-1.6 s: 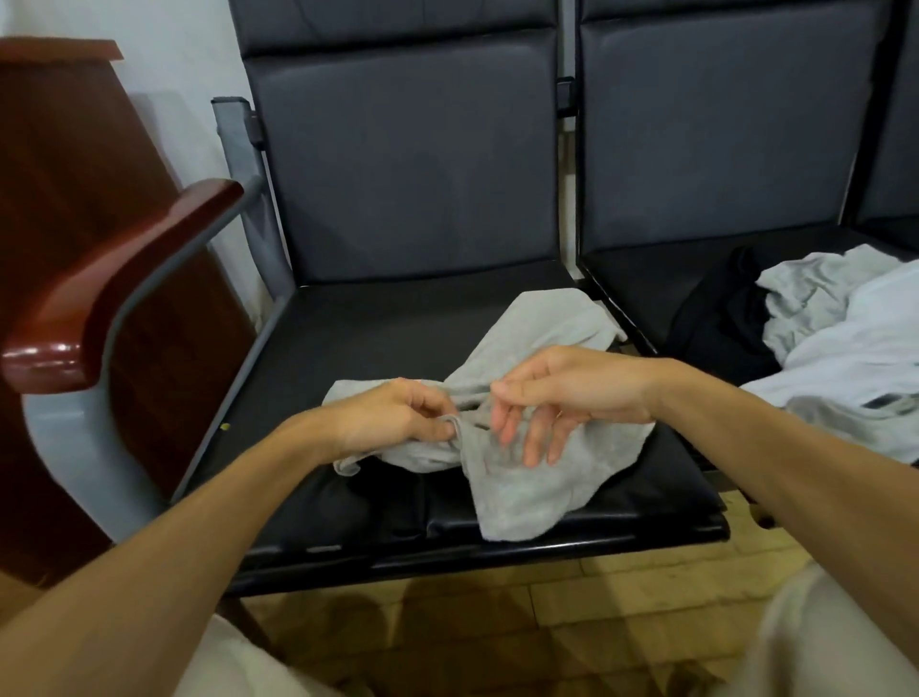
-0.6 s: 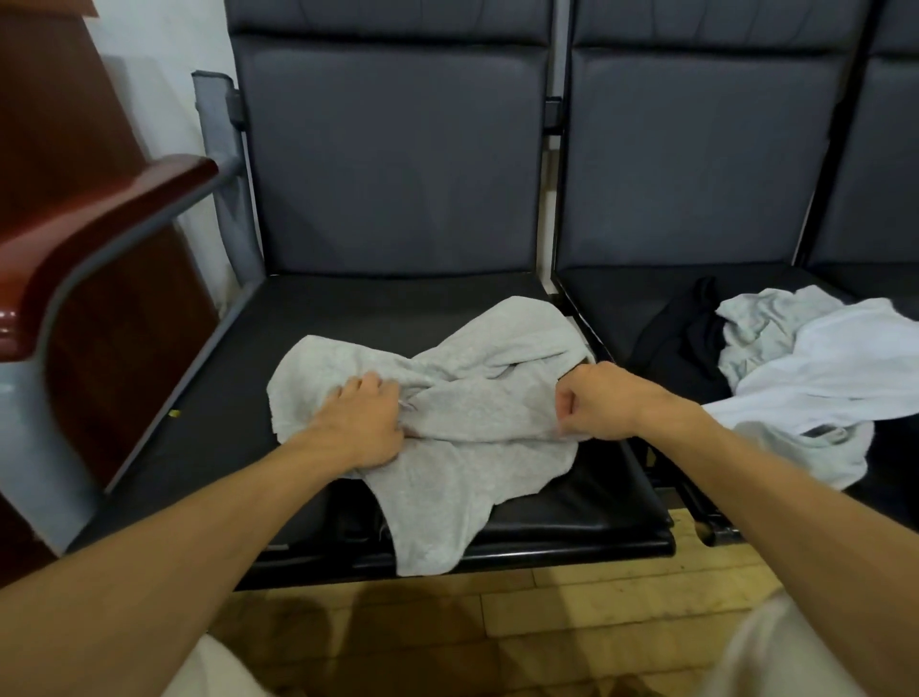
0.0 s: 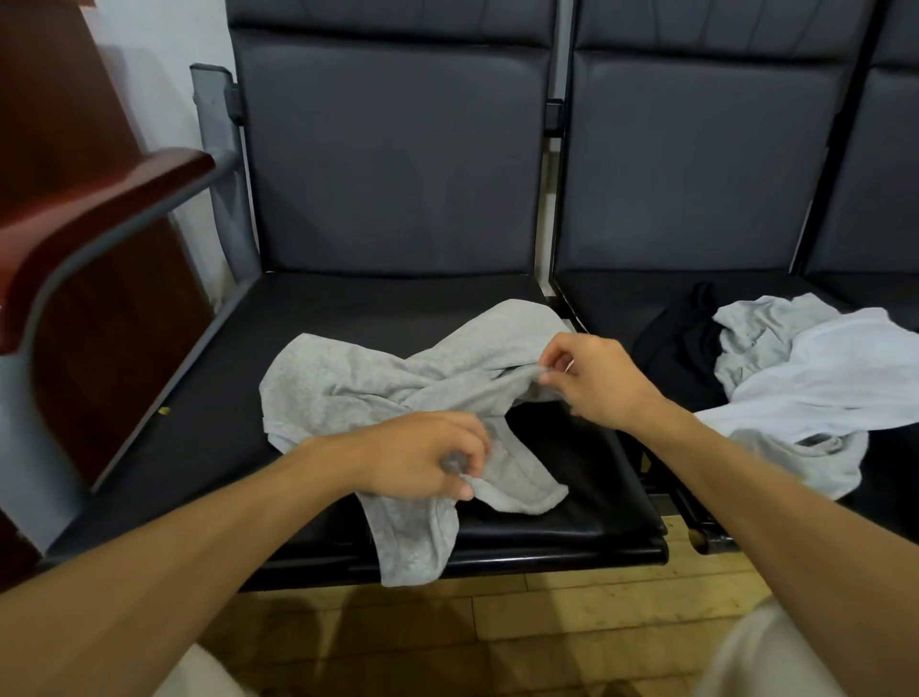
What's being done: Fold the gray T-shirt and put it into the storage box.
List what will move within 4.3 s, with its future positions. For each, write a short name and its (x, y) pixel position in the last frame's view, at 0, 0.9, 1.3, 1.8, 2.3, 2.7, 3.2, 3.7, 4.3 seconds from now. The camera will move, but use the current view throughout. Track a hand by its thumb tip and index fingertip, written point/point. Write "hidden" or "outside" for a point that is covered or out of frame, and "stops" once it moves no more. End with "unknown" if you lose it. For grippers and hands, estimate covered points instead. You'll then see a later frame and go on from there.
gray sleeveless T-shirt: (442, 395) (429, 430) (422, 429) (420, 434) (435, 440) (439, 432) stops
left hand: (477, 491)/(475, 486) (353, 403)/(363, 412) (281, 450)/(309, 440) (309, 454)/(318, 449) (272, 472)/(310, 437) (298, 443)/(304, 443) (277, 364)/(288, 382) (298, 399)/(296, 414) (300, 411)/(307, 405)
right hand: (538, 373)/(541, 371) (529, 441)/(506, 437) (512, 435)/(495, 440) (514, 439)/(509, 446) (523, 375)/(511, 384) (518, 379)/(496, 394) (538, 412)/(526, 399) (534, 401)/(525, 413) (529, 385)/(524, 393)

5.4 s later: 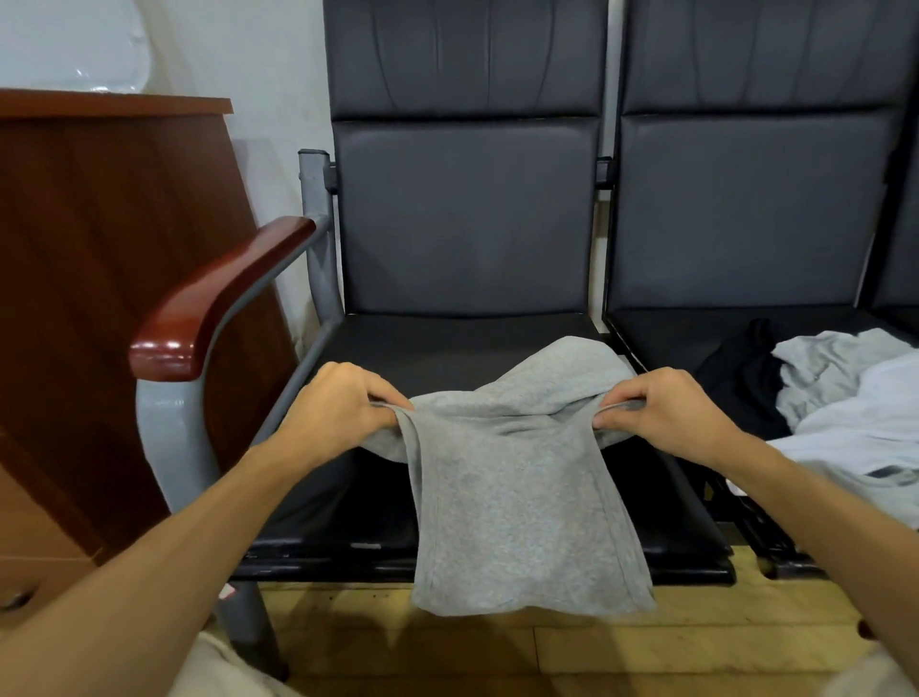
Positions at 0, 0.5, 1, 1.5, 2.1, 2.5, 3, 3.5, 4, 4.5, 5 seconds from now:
gray sleeveless T-shirt: (510, 453) (525, 388) (602, 259) (528, 444) (489, 506) (489, 476) (478, 443) (485, 445) (498, 460) (482, 444) (479, 433)
left hand: (404, 415)/(413, 411) (402, 409)/(409, 392) outside (249, 99)/(272, 127) (298, 255)/(322, 256) (349, 319)/(362, 312) (377, 331)/(387, 315) (432, 405)/(450, 391) (476, 502)/(498, 511) (495, 500)/(506, 475) (508, 539)/(485, 485)
right hand: (590, 421)/(593, 421) (659, 207)/(651, 220) outside (880, 95)/(806, 81) (643, 281)/(685, 280) (585, 303)/(582, 302) (544, 321)/(541, 313) (563, 397)/(536, 378) (570, 502)/(551, 510) (564, 566)/(533, 485) (541, 514)/(547, 494)

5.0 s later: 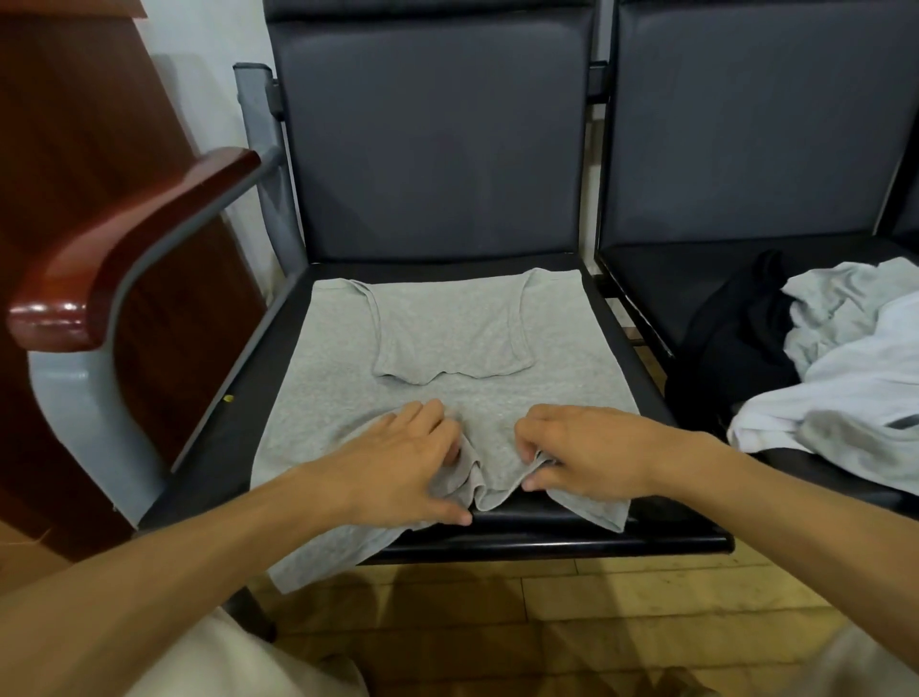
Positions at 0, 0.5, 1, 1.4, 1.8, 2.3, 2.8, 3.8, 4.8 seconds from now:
gray sleeveless T-shirt: (448, 395) (441, 385) (456, 375) (464, 362) (462, 362) (460, 414) (442, 428) (440, 377) (473, 451)
left hand: (480, 512)/(456, 452) (447, 422)/(443, 441) (406, 399)/(418, 405) (345, 413)/(356, 417) (344, 372)/(321, 407) (293, 376)/(293, 405) (220, 352)/(241, 360) (281, 300)/(273, 294) (382, 473)/(398, 434)
right hand: (518, 484)/(526, 460) (561, 393)/(558, 402) (582, 330)/(574, 338) (631, 303)/(620, 294) (608, 318)/(597, 307) (591, 465)/(629, 472) (571, 404)/(580, 407) (513, 278)/(524, 276) (526, 436)/(546, 443)

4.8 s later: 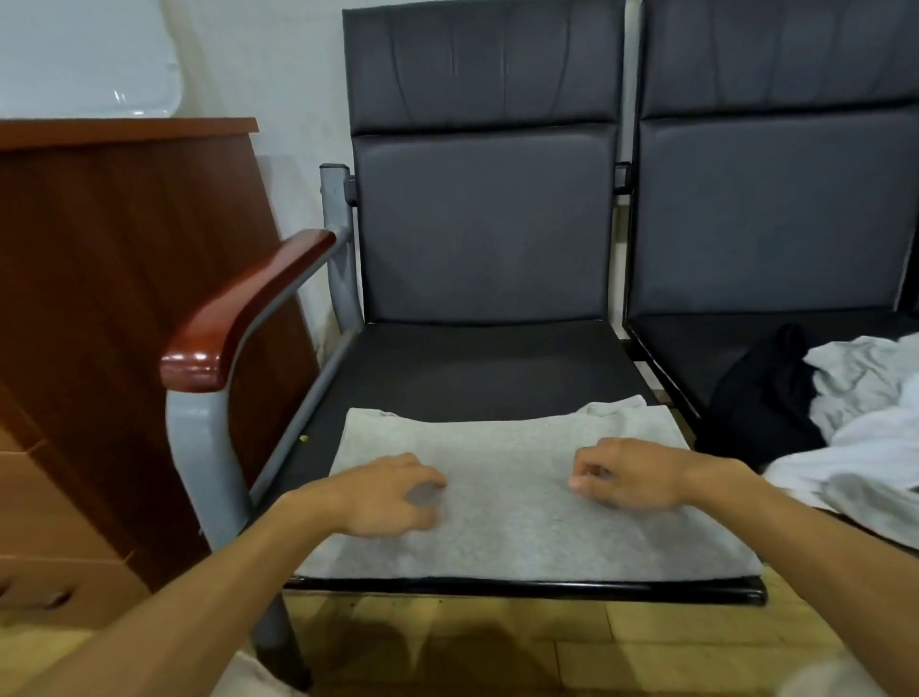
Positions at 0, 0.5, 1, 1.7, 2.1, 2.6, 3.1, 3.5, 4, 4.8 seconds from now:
gray sleeveless T-shirt: (517, 496) (499, 502) (510, 502) (597, 500) (595, 509) (602, 497) (504, 509) (506, 506) (504, 505) (510, 469)
left hand: (437, 511)/(449, 477) (371, 454)/(318, 429) (377, 429)/(361, 405) (570, 380)/(572, 380) (708, 446)/(684, 419) (604, 495)/(610, 475) (487, 475)/(516, 487) (453, 452)/(448, 440) (457, 465)/(440, 453) (443, 414)/(454, 405)
right hand: (565, 484)/(583, 492) (523, 457)/(526, 443) (532, 444)/(529, 433) (732, 424)/(705, 418) (763, 434)/(739, 424) (705, 432)/(687, 442) (555, 473)/(545, 443) (600, 454)/(598, 445) (565, 485)/(597, 503) (553, 440)/(553, 448)

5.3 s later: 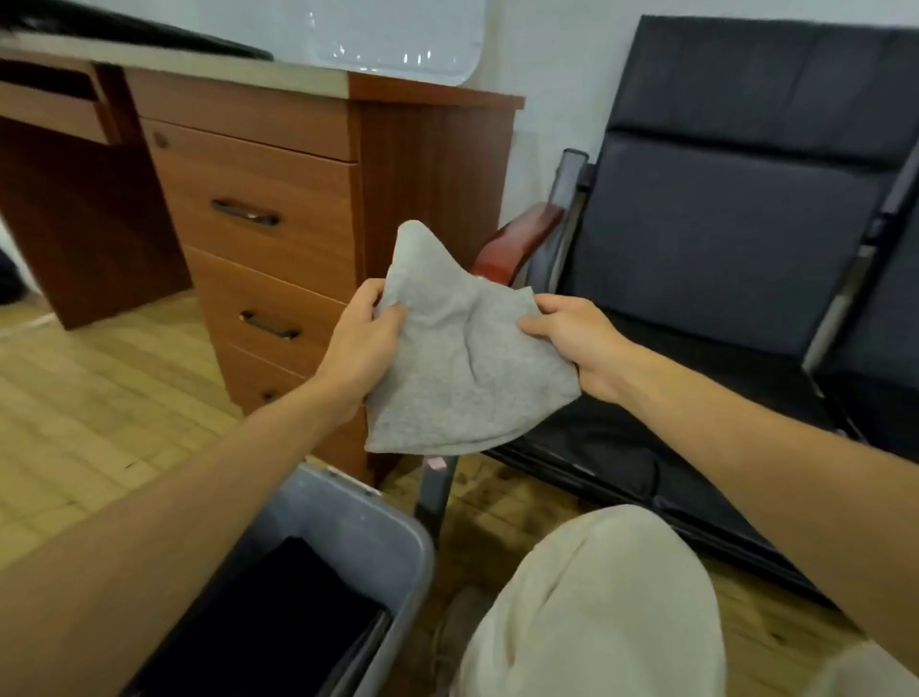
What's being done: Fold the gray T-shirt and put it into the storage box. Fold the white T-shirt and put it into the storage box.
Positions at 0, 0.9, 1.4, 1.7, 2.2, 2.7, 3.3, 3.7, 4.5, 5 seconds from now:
gray sleeveless T-shirt: (459, 359) outside outside outside hidden hidden hidden hidden hidden hidden
white sleeveless T-shirt: outside outside outside outside outside outside outside outside (841, 452) (750, 436)
left hand: (400, 295)/(409, 285) outside outside (270, 514)/(285, 509) (665, 392)/(674, 395) (895, 515)/(918, 521) outside outside (671, 352)/(679, 361) (588, 389)/(593, 371)
right hand: (516, 323)/(500, 307) outside (250, 594)/(246, 614) (368, 471)/(363, 479) (745, 408)/(732, 411) outside outside outside (791, 372)/(770, 351) (742, 469)/(742, 428)

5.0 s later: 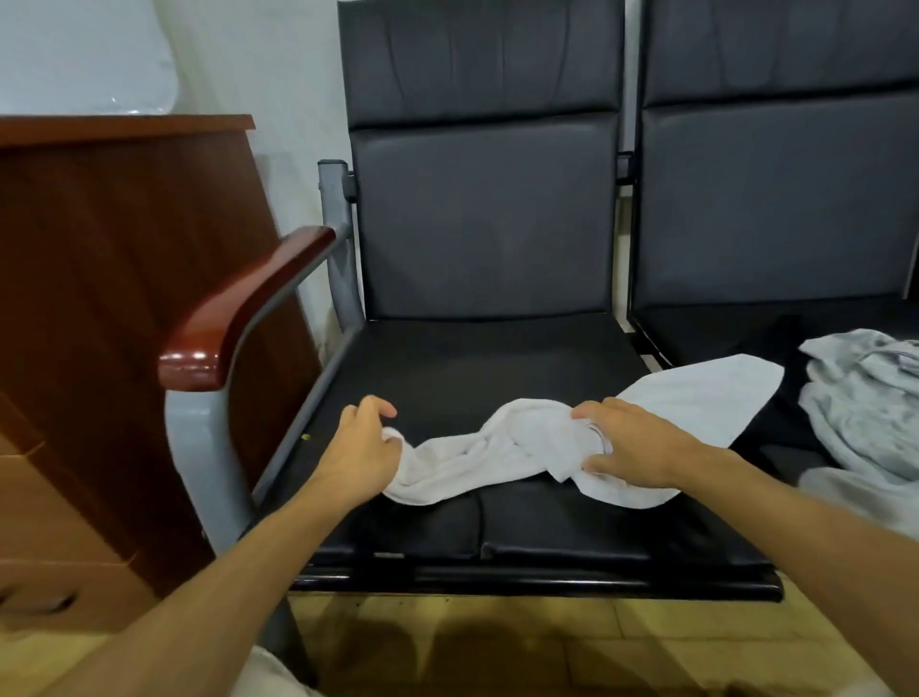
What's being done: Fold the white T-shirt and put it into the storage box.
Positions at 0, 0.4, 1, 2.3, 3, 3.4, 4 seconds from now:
white sleeveless T-shirt: (553, 443) (572, 442) (605, 432) (629, 444) (645, 443) (623, 450) (601, 456)
left hand: (388, 437)/(392, 411) (500, 462)/(517, 447) (503, 455)/(514, 445) (533, 444)/(532, 423) (534, 476)/(517, 482) (466, 405)/(449, 424) (495, 433)/(481, 444)
right hand: (579, 462)/(570, 412) (587, 425)/(585, 432) (611, 377)/(597, 386) (656, 358)/(647, 361) (721, 345)/(702, 350) (698, 364)/(685, 372) (611, 486)/(623, 480)

